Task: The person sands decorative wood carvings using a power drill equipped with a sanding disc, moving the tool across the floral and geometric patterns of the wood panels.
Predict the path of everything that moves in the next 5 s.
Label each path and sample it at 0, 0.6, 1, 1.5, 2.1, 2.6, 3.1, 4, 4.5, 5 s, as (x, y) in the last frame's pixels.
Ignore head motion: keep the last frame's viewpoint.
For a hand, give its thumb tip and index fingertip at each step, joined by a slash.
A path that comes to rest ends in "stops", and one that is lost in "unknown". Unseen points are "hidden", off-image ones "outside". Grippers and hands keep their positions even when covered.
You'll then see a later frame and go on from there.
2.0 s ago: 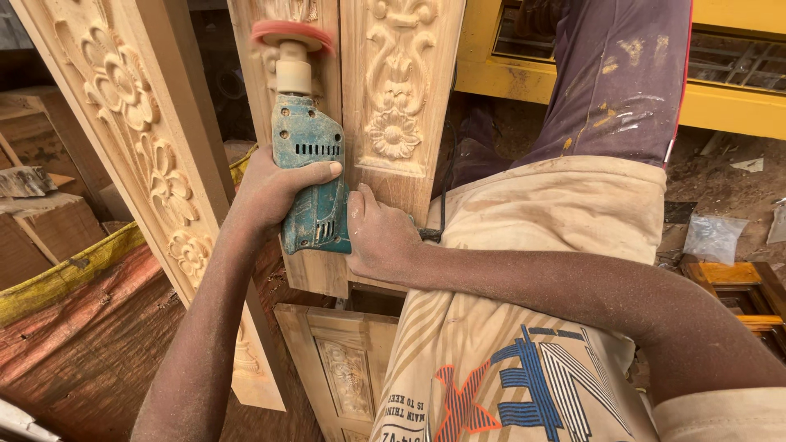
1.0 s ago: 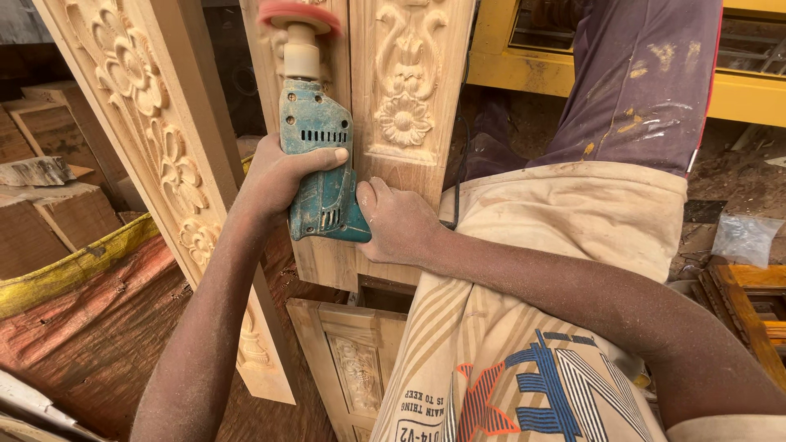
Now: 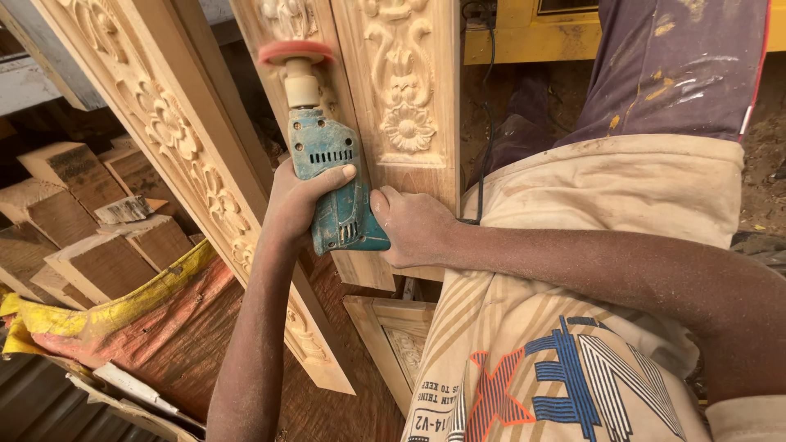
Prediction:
teal power drill with red sanding disc: (329, 165) (317, 158) (320, 151) (330, 149) (352, 133) (371, 117) (422, 78) (351, 101) (354, 116) (362, 108)
left hand: (346, 171)/(340, 158) (335, 164)/(343, 151) (311, 157)/(350, 136) (322, 146)/(360, 131) (368, 133)/(382, 118) (373, 136)/(378, 102) (408, 104)/(439, 81) (348, 101)/(381, 48) (339, 128)/(372, 90) (361, 112)/(391, 75)
right hand: (383, 244)/(385, 205) (354, 252)/(365, 208) (373, 254)/(364, 203) (382, 256)/(378, 208) (412, 224)/(404, 178) (436, 220)/(427, 191) (490, 186)/(474, 160) (405, 209)/(399, 172) (420, 205)/(419, 177) (420, 213)/(416, 178)

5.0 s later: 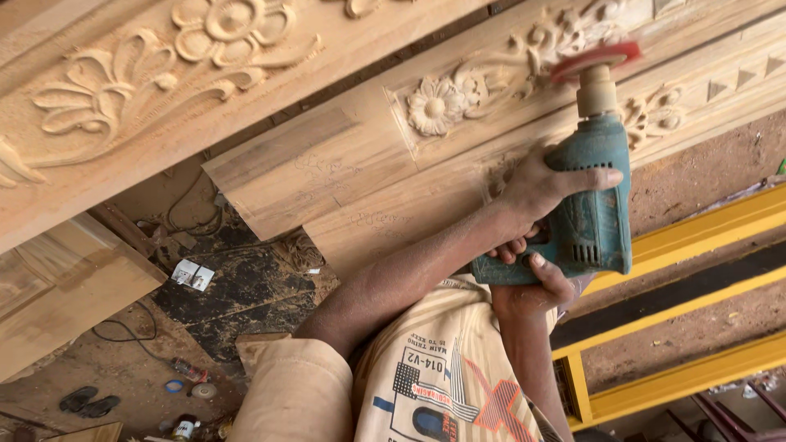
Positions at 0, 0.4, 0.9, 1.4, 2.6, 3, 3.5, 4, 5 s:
teal power drill with red sanding disc: (593, 174) (589, 186) (593, 188) (612, 184) (745, 273) (730, 315) (663, 254) (561, 185) (547, 173)
left hand: (606, 184)/(598, 177) (612, 190)/(601, 179) (614, 194)/(597, 184) (634, 189)/(616, 181) (581, 168)/(554, 97) (554, 144)/(555, 79) (584, 130)/(569, 88) (610, 197)/(565, 149) (587, 179)/(570, 151)
right hand: (538, 267)/(531, 234) (541, 276)/(530, 240) (552, 278)/(539, 244) (571, 276)/(556, 237) (627, 340)/(643, 305) (622, 367)/(660, 337) (584, 331)/(606, 304) (511, 258)/(532, 239) (506, 246)/(539, 216)

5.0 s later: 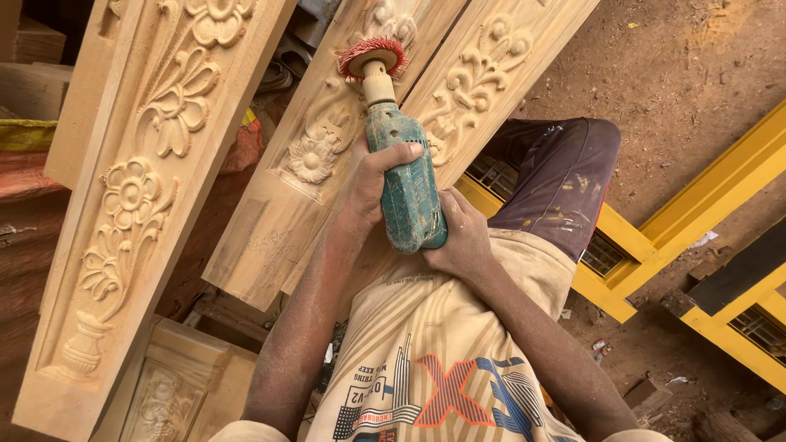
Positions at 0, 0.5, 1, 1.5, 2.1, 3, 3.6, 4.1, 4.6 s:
teal power drill with red sanding disc: (399, 156) (408, 153) (408, 155) (407, 158) (415, 161) (413, 145) (402, 160) (496, 158) (617, 118)
left hand: (413, 147)/(411, 127) (424, 142)/(420, 126) (429, 145)/(426, 138) (430, 144)/(428, 137) (442, 143)/(429, 139) (444, 125)/(419, 120) (436, 146)/(414, 128) (488, 224)/(452, 128) (604, 189)/(572, 75)
right hand: (418, 230)/(425, 191) (420, 235)/(429, 199) (424, 236)/(434, 203) (427, 241)/(436, 201) (428, 242)/(435, 206) (428, 233)/(429, 204) (406, 246)/(414, 211) (481, 247)/(489, 214) (662, 238)/(621, 156)

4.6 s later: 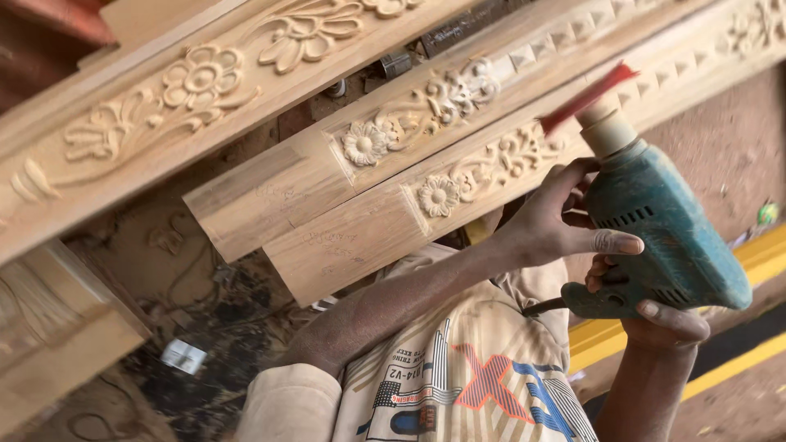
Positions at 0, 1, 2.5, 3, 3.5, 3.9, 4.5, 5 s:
teal power drill with red sanding disc: (648, 211) (565, 67) (532, 53) (511, 21) (524, 25) (519, 26) (533, 38) (524, 23)
left hand: (638, 251)/(622, 173) (552, 75)/(535, 46) (517, 79)/(499, 43) (506, 22)/(499, 9) (513, 40)/(502, 35) (499, 35)/(494, 29) (507, 26)/(472, 79) (509, 13)/(482, 14)
right hand: (650, 307)/(633, 242) (629, 89)/(589, 80) (601, 35)/(591, 37) outside outside (586, 0)/(555, 7) (612, 25)/(563, 44) (599, 8)/(581, 23)

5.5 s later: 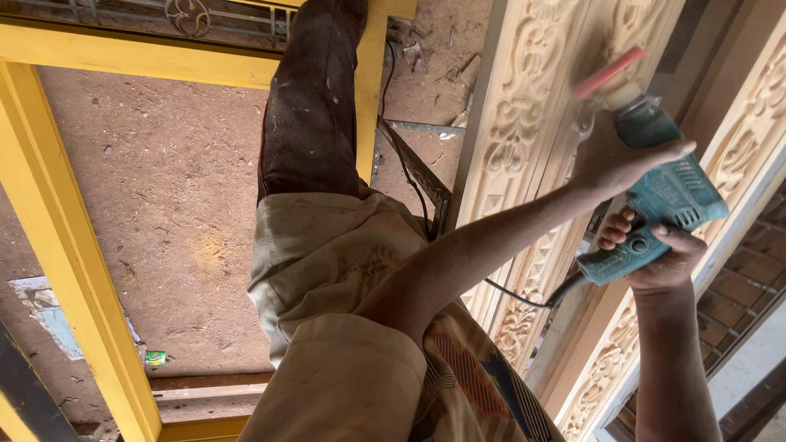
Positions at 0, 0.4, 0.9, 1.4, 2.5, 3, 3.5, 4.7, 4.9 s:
teal power drill with red sanding disc: (657, 166) (663, 167) (669, 163) (671, 167) (667, 175) (648, 199) (666, 186) (715, 164) (716, 158)
left hand: (698, 148)/(663, 125) (701, 144)/(677, 149) (702, 130)/(677, 142) (701, 135)/(675, 148) (701, 149)/(674, 155) (680, 177)/(659, 177) (682, 158)/(662, 166) (683, 154)/(724, 114) (675, 148)/(718, 112)
right hand: (660, 232)/(634, 219) (684, 232)/(650, 221) (687, 215)/(650, 200) (685, 225)/(652, 212) (666, 234)/(636, 219) (643, 255)/(619, 244) (670, 238)/(636, 226) (730, 208)/(693, 206) (734, 205)/(690, 198)

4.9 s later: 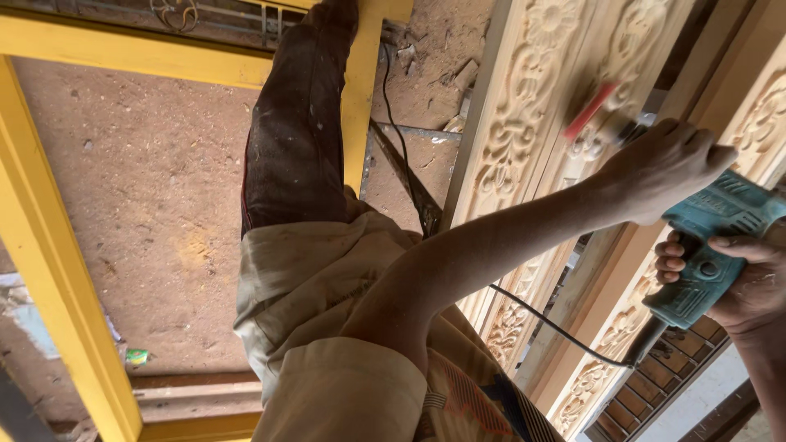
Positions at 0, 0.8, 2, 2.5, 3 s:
teal power drill with red sanding disc: (703, 196) (714, 205) (718, 182) (716, 186) (692, 223)
left hand: (664, 182)/(707, 152) (698, 189)/(713, 164) (703, 169)/(713, 138) (675, 191)/(710, 147) (656, 216)/(728, 165)
right hand: (716, 244)/(675, 233) (727, 247)/(685, 241) (730, 228)/(694, 227) (729, 232)/(693, 231) (699, 264)/(670, 255)

